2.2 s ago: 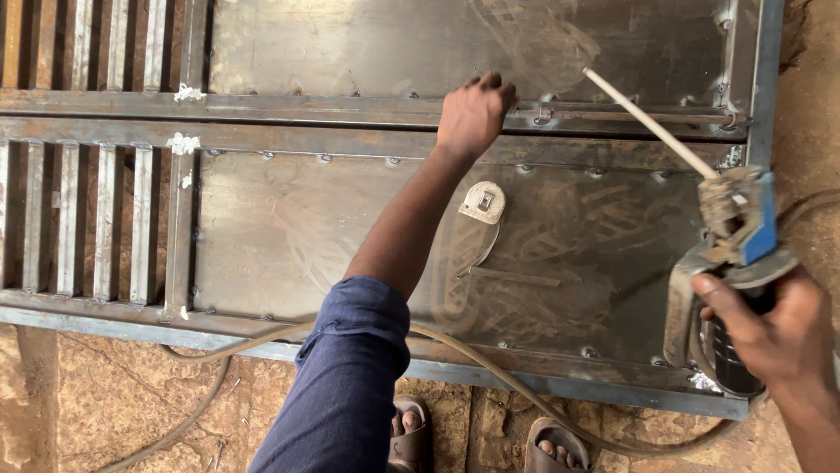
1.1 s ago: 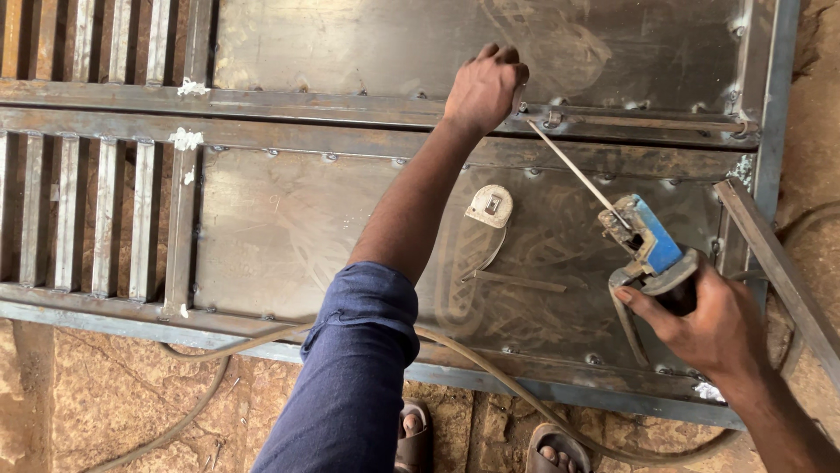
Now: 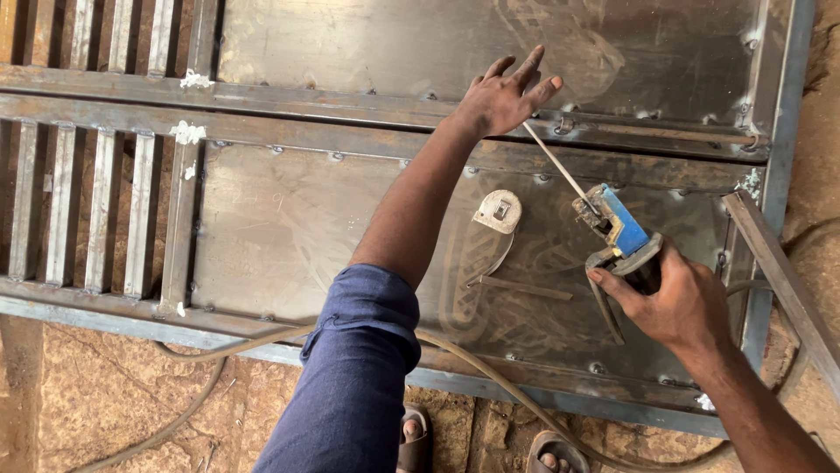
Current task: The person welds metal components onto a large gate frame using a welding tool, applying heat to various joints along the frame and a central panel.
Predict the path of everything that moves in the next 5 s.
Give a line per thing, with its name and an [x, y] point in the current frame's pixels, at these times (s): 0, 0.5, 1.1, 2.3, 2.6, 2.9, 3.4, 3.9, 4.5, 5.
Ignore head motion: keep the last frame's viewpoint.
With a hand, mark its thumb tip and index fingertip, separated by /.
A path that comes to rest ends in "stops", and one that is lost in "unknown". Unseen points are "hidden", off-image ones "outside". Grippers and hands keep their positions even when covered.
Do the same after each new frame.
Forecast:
welding electrode holder: [625, 242] [623, 238] [619, 234] [620, 231] [622, 232] [622, 230] [622, 228] [622, 228] [632, 255] [839, 343]
left hand: [559, 86]/[535, 49] [564, 88]/[534, 45] [554, 96]/[557, 61] [531, 98]/[568, 75] [536, 112]/[561, 75] [537, 112]/[556, 76] [532, 101]/[553, 70] [535, 104]/[552, 61] [551, 101]/[551, 53] [534, 199]/[506, 161]
right hand: [601, 277]/[636, 260] [596, 274]/[630, 254] [592, 269]/[628, 246] [593, 265]/[628, 241] [593, 265]/[630, 233] [594, 262]/[628, 232] [594, 260]/[627, 230] [592, 259]/[626, 232] [619, 292]/[647, 255] [782, 299]/[803, 303]

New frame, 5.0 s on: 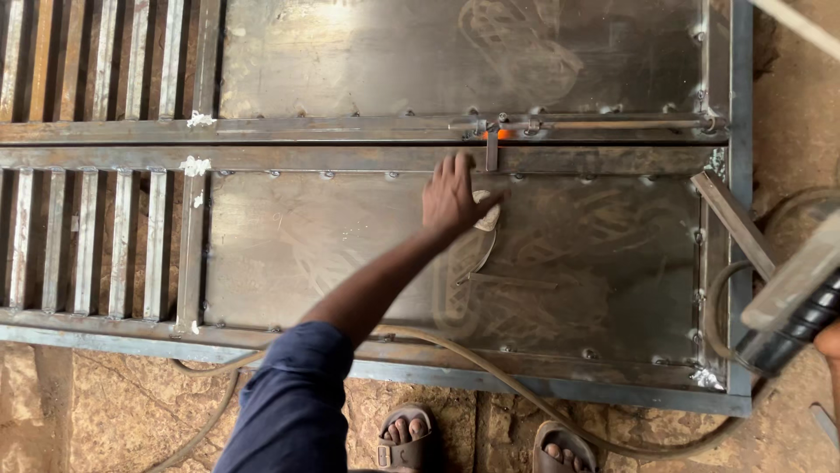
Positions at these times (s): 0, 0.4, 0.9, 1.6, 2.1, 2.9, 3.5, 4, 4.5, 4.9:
welding electrode holder: [801, 300] outside outside hidden hidden hidden outside outside outside outside
tape measure: [487, 212] [473, 236] outside hidden hidden outside outside [724, 90] [700, 57] [679, 30]
welding cable: [459, 348] [459, 348] [459, 348] [488, 366] [627, 350] outside [786, 166] [643, 220] [601, 250] [600, 253]
left hand: [506, 194]/[478, 163] [490, 237]/[472, 217] outside/[414, 461] unknown
right hand: [741, 263]/[766, 266] outside unknown

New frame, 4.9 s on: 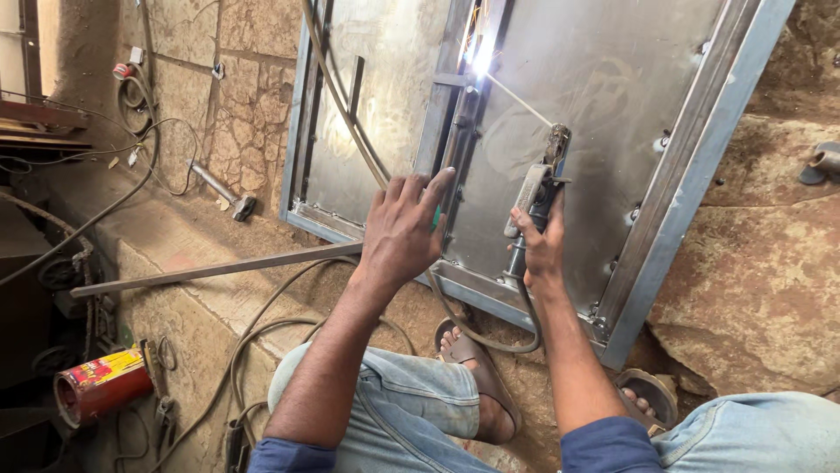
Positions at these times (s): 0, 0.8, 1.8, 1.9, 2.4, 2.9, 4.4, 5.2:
welding electrode holder: [539, 197] [534, 201] [529, 205] [530, 205] [530, 202] [530, 202] [514, 244] [510, 249]
right hand: [516, 213]/[547, 181] [513, 214]/[540, 185] [506, 217]/[535, 187] [506, 217]/[535, 188] [505, 216]/[532, 185] [506, 215]/[540, 183] [495, 257]/[523, 228] [496, 258]/[518, 233]

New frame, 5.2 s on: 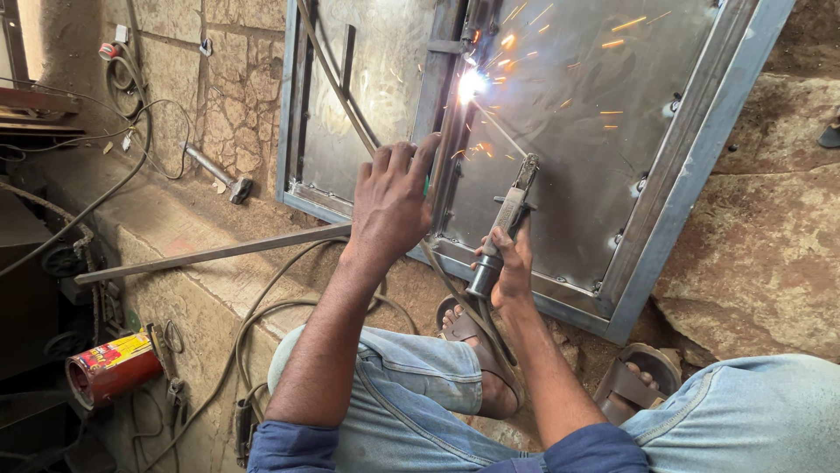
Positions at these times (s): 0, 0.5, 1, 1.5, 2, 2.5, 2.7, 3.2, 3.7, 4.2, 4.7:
welding electrode holder: [508, 223] [506, 223] [505, 223] [505, 223] [507, 221] [552, 219] [561, 243] [467, 346] [461, 358] stops
tape measure: [427, 189] [426, 191] hidden hidden hidden hidden hidden hidden [294, 336] [306, 338] [321, 337]
welding cable: [370, 145] [371, 146] [371, 146] [370, 147] [373, 150] [454, 285] [427, 311] [293, 364] [311, 335] [324, 337] [336, 337]
left hand: [427, 190]/[432, 132] [426, 192]/[434, 134] [420, 198]/[432, 148] [417, 204]/[431, 159] [414, 208]/[428, 166] [453, 351]/[499, 331] [429, 369]/[451, 358] [287, 358]/[288, 357] [302, 342]/[308, 325] [323, 344]/[327, 323] [333, 343]/[340, 326]
right hand: [494, 233]/[517, 206] [492, 231]/[509, 205] [491, 232]/[508, 206] [492, 232]/[513, 204] [493, 229]/[509, 208] [548, 270]/[542, 207] [604, 283]/[560, 217] [463, 343]/[466, 330] [458, 348]/[446, 337] stops

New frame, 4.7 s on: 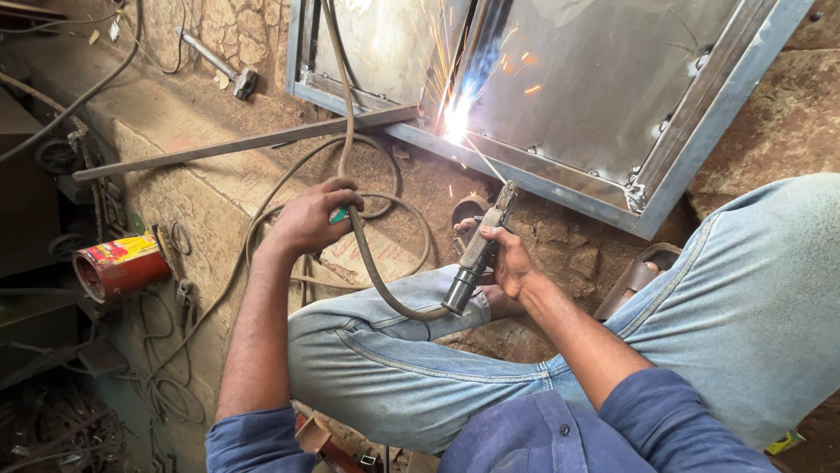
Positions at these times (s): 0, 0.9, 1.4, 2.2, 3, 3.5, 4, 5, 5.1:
welding electrode holder: [482, 248] [492, 244] [492, 245] [492, 244] [492, 243] [495, 237] [492, 238] outside outside
tape measure: [339, 215] [348, 217] [350, 217] [349, 217] [350, 218] [349, 219] [350, 219] [380, 214] [404, 208]
welding cable: [354, 217] [360, 221] [360, 221] [361, 221] [361, 220] [360, 223] [363, 226] [376, 177] [386, 164]
left hand: [351, 222]/[358, 206] [362, 224]/[368, 211] [364, 224]/[369, 210] [365, 224]/[370, 210] [365, 226]/[370, 211] [362, 228]/[368, 211] [363, 228]/[369, 214] [396, 224]/[403, 189] [420, 218]/[431, 177]
right hand: [483, 231]/[464, 225] [499, 221]/[479, 228] [500, 220]/[476, 223] [499, 219]/[477, 225] [501, 217]/[483, 225] [500, 219]/[471, 223] [493, 218]/[468, 225] outside outside

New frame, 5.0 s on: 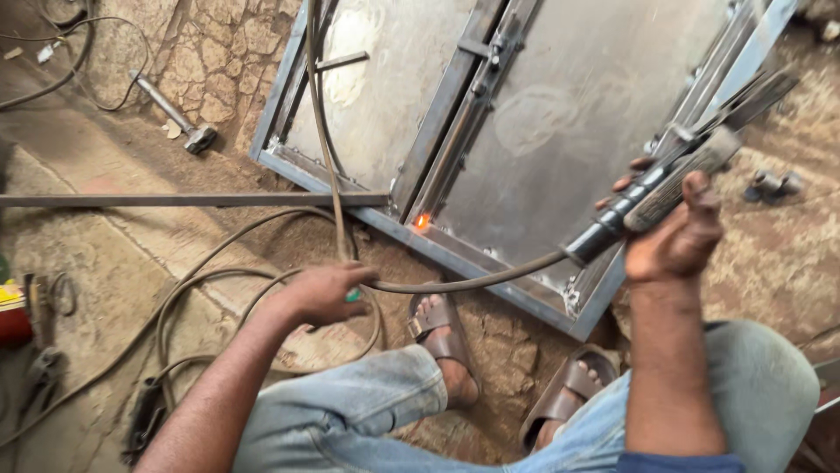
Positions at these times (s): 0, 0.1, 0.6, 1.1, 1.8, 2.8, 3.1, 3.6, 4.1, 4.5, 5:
welding electrode holder: [669, 181] [691, 138] [576, 142] [557, 141] [545, 139] [547, 138] [549, 136] [593, 106] [698, 254] [691, 177] [639, 56]
tape measure: [352, 296] [377, 292] hidden hidden hidden hidden [451, 225] [449, 208] [188, 352] [320, 258] [594, 196]
welding cable: [348, 256] [359, 245] [451, 199] [422, 172] [433, 177] [439, 186] [439, 186] [435, 190] [466, 243] stops
left hand: [369, 308]/[377, 272] [394, 304]/[406, 265] [487, 293]/[518, 265] [450, 227]/[464, 197] [452, 232]/[464, 202] [455, 231]/[465, 203] [456, 231]/[467, 203] [455, 216]/[470, 194] [250, 356]/[263, 278] [357, 257]/[336, 175] [605, 188]/[569, 161]
right hand: [690, 175]/[679, 142] [681, 142]/[700, 104] [567, 189]/[593, 114] [554, 180]/[563, 112] [549, 172]/[549, 110] [550, 173]/[552, 109] [551, 172]/[554, 109] [567, 162]/[615, 97] [765, 236]/[696, 234] [677, 128]/[686, 136] [621, 67]/[630, 57]

